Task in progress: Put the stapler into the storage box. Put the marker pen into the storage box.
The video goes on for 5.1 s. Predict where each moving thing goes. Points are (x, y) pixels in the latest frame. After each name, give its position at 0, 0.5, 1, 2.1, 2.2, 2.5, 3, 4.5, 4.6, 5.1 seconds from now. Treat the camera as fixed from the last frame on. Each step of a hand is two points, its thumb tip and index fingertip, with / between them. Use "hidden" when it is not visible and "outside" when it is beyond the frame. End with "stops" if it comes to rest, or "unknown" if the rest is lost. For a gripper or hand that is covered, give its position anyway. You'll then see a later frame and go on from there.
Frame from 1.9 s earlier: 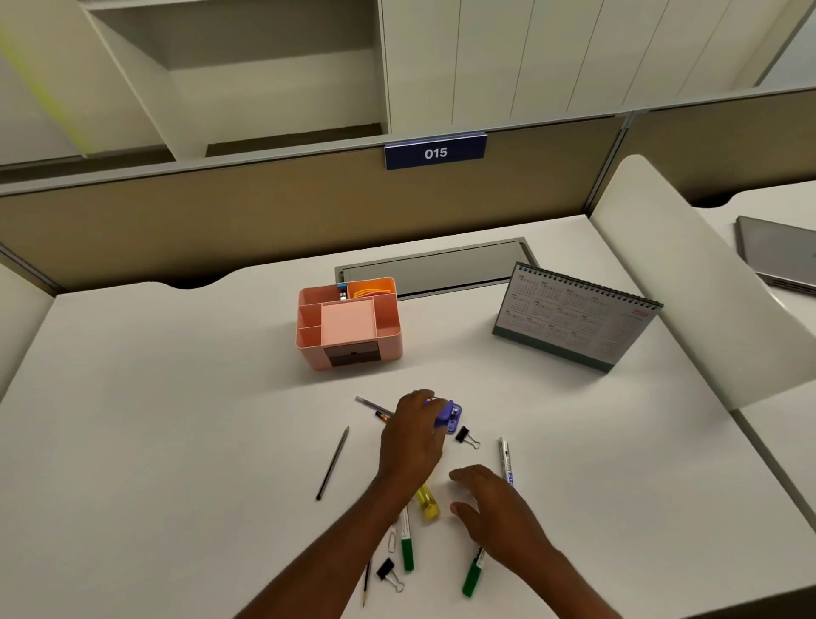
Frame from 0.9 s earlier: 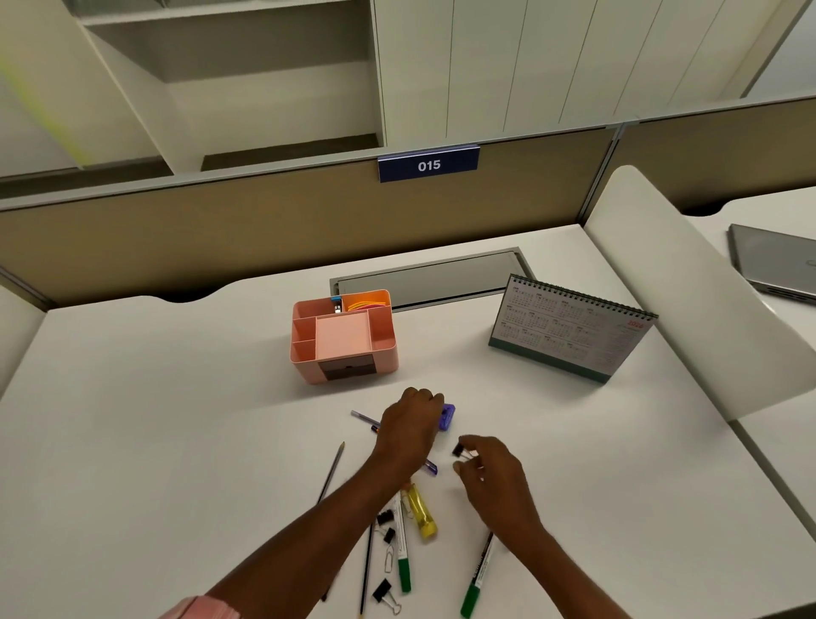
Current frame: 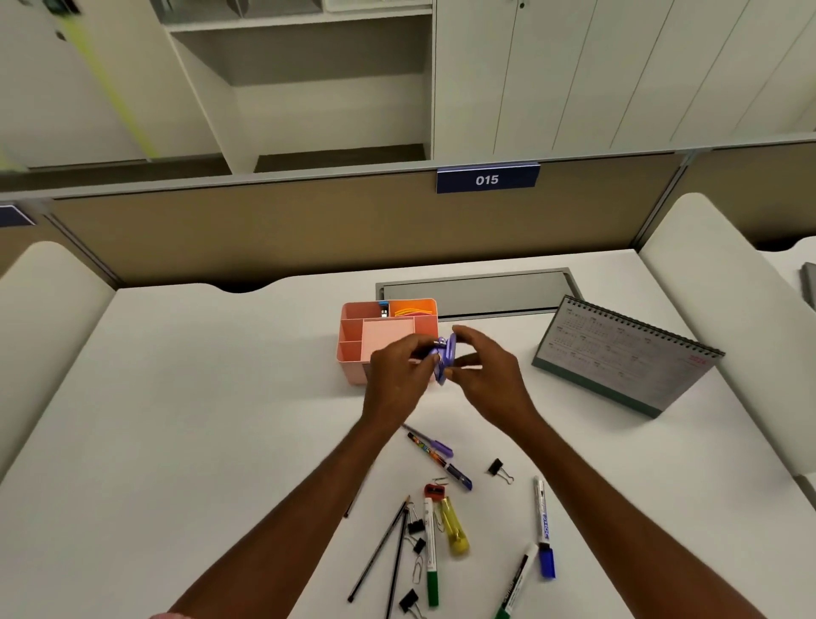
small purple stapler: (444, 356) (427, 321) (429, 335) (427, 345) stops
blue-capped white marker: (543, 527) (543, 527) (543, 527) (543, 527) (543, 527) (543, 527) (543, 527) (479, 505) (464, 496) (345, 380)
green-capped white marker: (518, 583) (518, 583) (518, 583) (518, 583) (518, 583) (518, 583) (518, 583) (518, 583) (518, 583) outside
left hand: (435, 353)/(433, 335) (423, 324)/(417, 310) (426, 333)/(418, 321) (434, 361)/(426, 322) (435, 362)/(427, 322) (436, 361)/(427, 323) (437, 366)/(427, 323) (464, 526)/(459, 510) (447, 517)/(444, 500) (329, 383)/(324, 373)
right hand: (445, 372)/(452, 331) (434, 340)/(428, 303) (437, 353)/(432, 317) (462, 362)/(457, 334) (471, 373)/(467, 346) (505, 423)/(503, 398) (551, 496)/(552, 470) (480, 505)/(478, 508) (471, 508)/(470, 501) outside/(479, 601)

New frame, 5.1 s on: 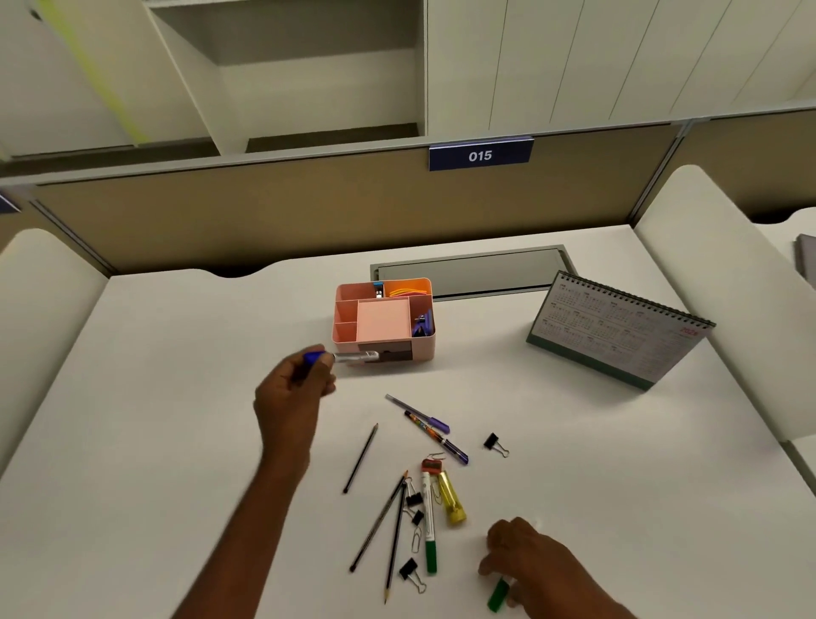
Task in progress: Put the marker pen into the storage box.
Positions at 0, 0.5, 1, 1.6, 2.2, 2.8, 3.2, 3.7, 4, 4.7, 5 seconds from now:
blue-capped white marker: (340, 357) (324, 294) (337, 302) stops
green-capped white marker: (501, 588) (491, 554) (489, 515) (472, 481) (488, 476) (475, 469) (389, 370) (332, 284) (344, 289) (345, 300) (346, 303)
left hand: (325, 361)/(320, 352) (322, 284)/(313, 282) (334, 296)/(330, 294) (339, 291)/(327, 288) (423, 341)/(422, 330) (461, 434)/(460, 425) (375, 355)/(372, 345) (322, 265)/(319, 258) (337, 268)/(330, 265) (341, 287)/(336, 283) (343, 290)/(336, 283)
right hand: (507, 602)/(477, 566) (499, 613)/(479, 563) (478, 518)/(474, 507) (471, 495)/(465, 471) (483, 457)/(486, 435) (467, 457)/(477, 451) (439, 542)/(433, 498) (434, 558)/(425, 524) (435, 555)/(424, 525) (442, 542)/(444, 512) (440, 530)/(444, 503)

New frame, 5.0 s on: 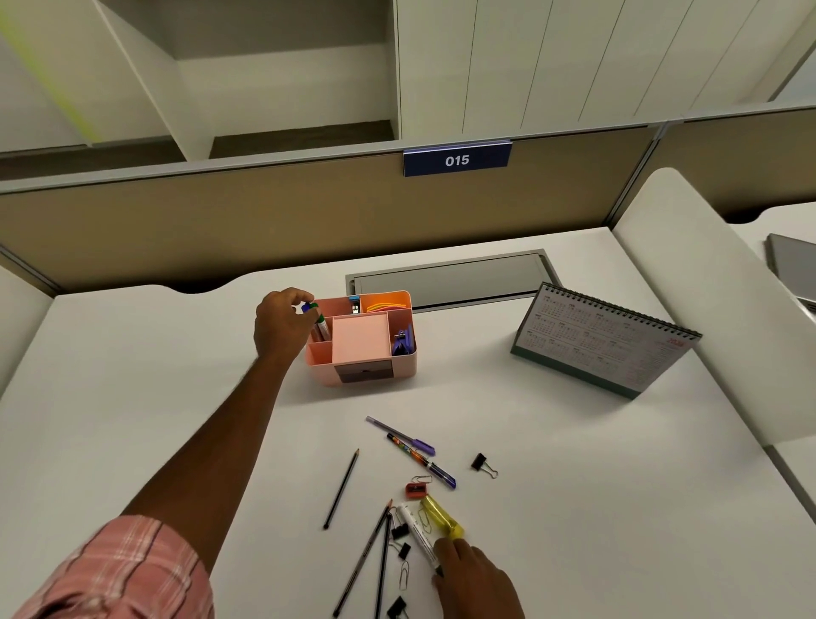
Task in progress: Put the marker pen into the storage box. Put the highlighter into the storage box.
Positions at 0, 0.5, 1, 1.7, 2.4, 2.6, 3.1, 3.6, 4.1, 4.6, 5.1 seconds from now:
green-capped white marker: (421, 537) (431, 540) (443, 509) (348, 422) (304, 319) (306, 325) stops
yellow highlighter: (442, 517) (442, 517) (442, 517) (442, 517) (442, 517) (442, 517) (442, 517) (442, 517) (432, 522) (389, 444) (343, 338)
left hand: (316, 309)/(308, 302) (345, 354)/(336, 334) (452, 523)/(458, 481) (340, 408)/(333, 392) (297, 303)/(286, 299) (301, 311)/(289, 308) (309, 323)/(296, 318) (313, 353)/(290, 339) (405, 476)/(403, 465) (380, 422)/(380, 416) (304, 340)/(325, 353)
right hand: (429, 567)/(432, 535) (440, 546)/(436, 532) (448, 515)/(450, 497) (450, 531)/(445, 522) (462, 520)/(456, 510) (464, 521)/(458, 512) (466, 522)/(459, 511) (449, 537)/(452, 512) (440, 534)/(439, 515) (392, 455)/(391, 426) (339, 345)/(351, 328)

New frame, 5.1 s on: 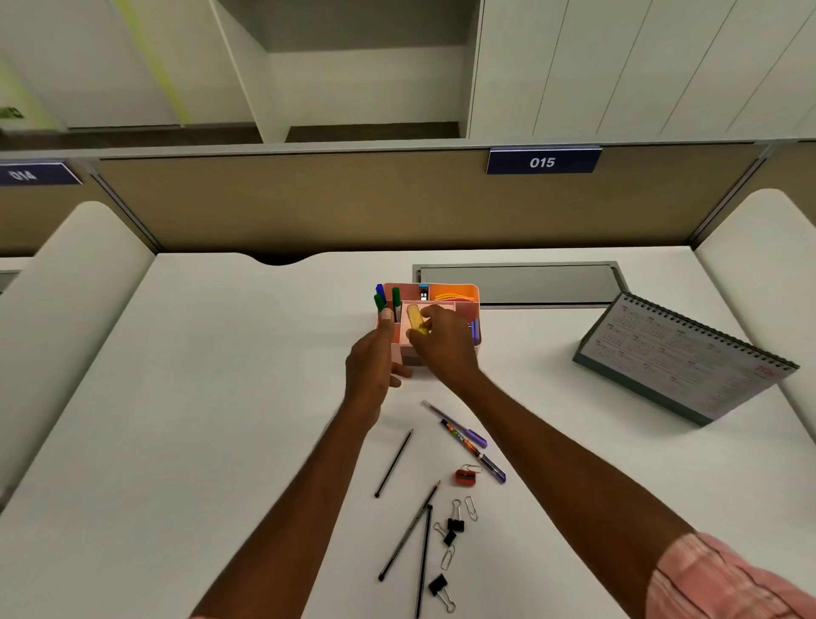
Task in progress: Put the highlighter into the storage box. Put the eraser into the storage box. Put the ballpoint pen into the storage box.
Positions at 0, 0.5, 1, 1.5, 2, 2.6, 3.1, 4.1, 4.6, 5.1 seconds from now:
small red sharpener: (465, 477) (465, 477) (465, 477) (465, 477) (466, 477) (471, 447) (433, 392) (421, 309) stops
left hand: (384, 314)/(397, 331) (375, 308)/(402, 323) (367, 313)/(383, 322) (428, 410)/(433, 400) (483, 479)/(457, 466) (479, 452)/(470, 429) (435, 397)/(426, 375) (386, 348)/(369, 334) (386, 349)/(370, 334) (410, 401)/(401, 379)
right hand: (411, 326)/(422, 312) (398, 319)/(412, 308) (400, 312)/(418, 296) (439, 413)/(437, 409) (520, 476)/(509, 469) (479, 459)/(466, 446) (441, 400)/(431, 391) (426, 311)/(427, 292) (424, 307)/(425, 289) (463, 384)/(464, 367)

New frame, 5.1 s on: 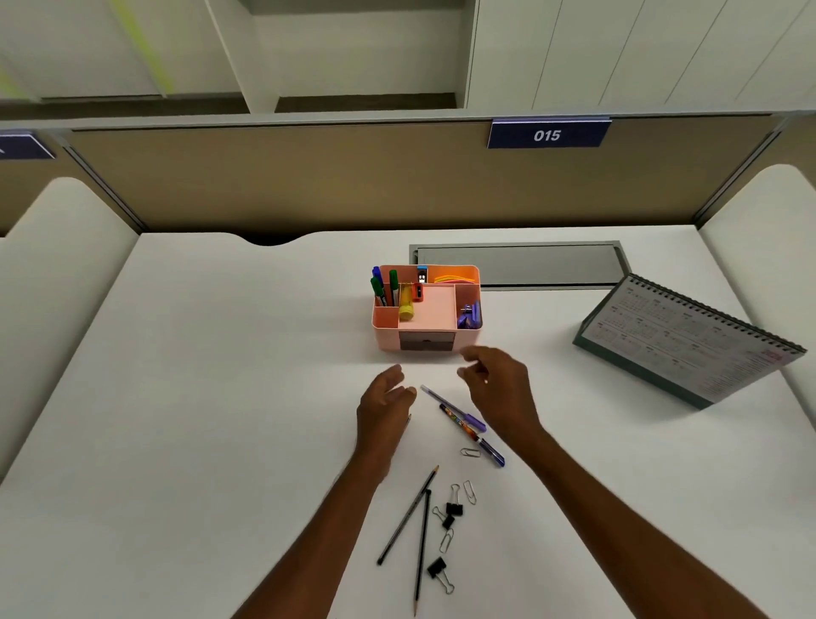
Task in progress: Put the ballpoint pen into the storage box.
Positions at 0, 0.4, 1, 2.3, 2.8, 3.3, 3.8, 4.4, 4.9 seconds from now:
multicolored ballpoint pen: (472, 435) (482, 444) (493, 427) (467, 292) (462, 288) stops
purple-capped ballpoint pen: (454, 408) (454, 408) (454, 408) (468, 414) (471, 418) (477, 406) (476, 372) (486, 333) (475, 314)
left hand: (410, 388)/(399, 365) (465, 436)/(469, 414) (457, 421)/(463, 410) (469, 419)/(475, 402) (470, 421)/(472, 413) (473, 398)/(475, 393) (478, 372)/(477, 364) (486, 333)/(483, 320) (449, 324)/(452, 310)
right hand: (464, 371)/(465, 353) (493, 465)/(495, 459) (517, 447)/(517, 442) (472, 278)/(471, 272) (464, 275)/(461, 266) (468, 278)/(467, 260) (491, 301)/(490, 293) (501, 322)/(500, 308) (497, 281)/(493, 272)

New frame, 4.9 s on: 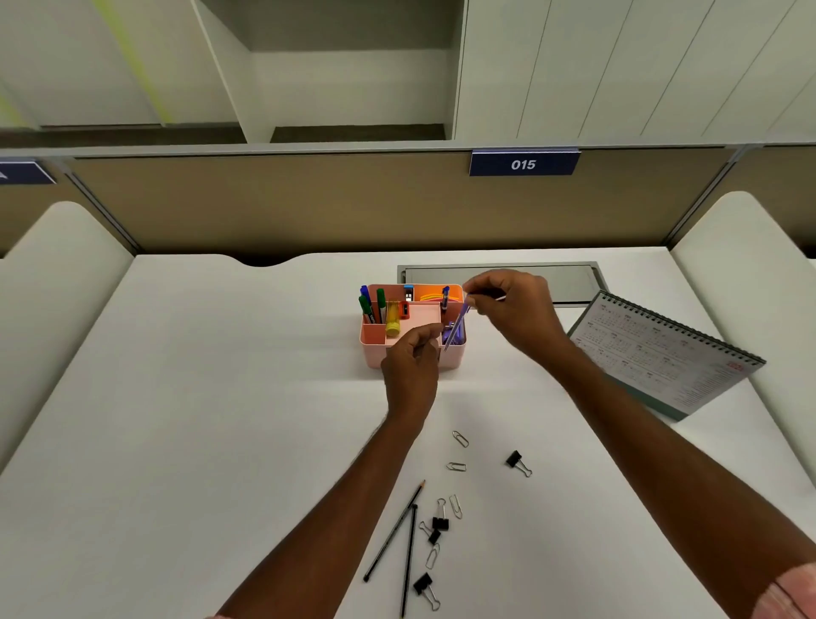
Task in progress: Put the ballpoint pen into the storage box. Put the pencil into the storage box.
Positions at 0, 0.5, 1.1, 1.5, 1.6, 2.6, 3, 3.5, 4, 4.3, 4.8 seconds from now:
purple-capped ballpoint pen: (455, 328) (459, 301) (450, 308) stops
black pencil: (408, 564) (408, 564) (408, 564) (408, 564) (408, 564) (408, 564) (408, 564) (414, 531) (406, 535) (388, 468) (349, 327)
gray and black pencil: (395, 531) (395, 531) (395, 531) (395, 531) (395, 531) (395, 531) (395, 531) (395, 531) (415, 514) (393, 533) (404, 524)
left hand: (430, 338)/(434, 325) (421, 376)/(430, 370) (422, 380)/(432, 376) (421, 380)/(432, 376) (422, 380)/(432, 376) (416, 409)/(432, 399) (412, 523)/(409, 520) (419, 530)/(413, 530) (404, 514)/(393, 471) (377, 449)/(371, 426) (325, 310)/(320, 301)
right hand: (475, 297)/(471, 288) (473, 273)/(468, 270) (463, 285)/(456, 288) (458, 286)/(452, 286) (459, 287)/(453, 285) (461, 347)/(460, 330) (459, 440)/(457, 424) (453, 507)/(447, 495) (435, 499)/(421, 484) (459, 510)/(435, 503) (462, 491)/(434, 484)

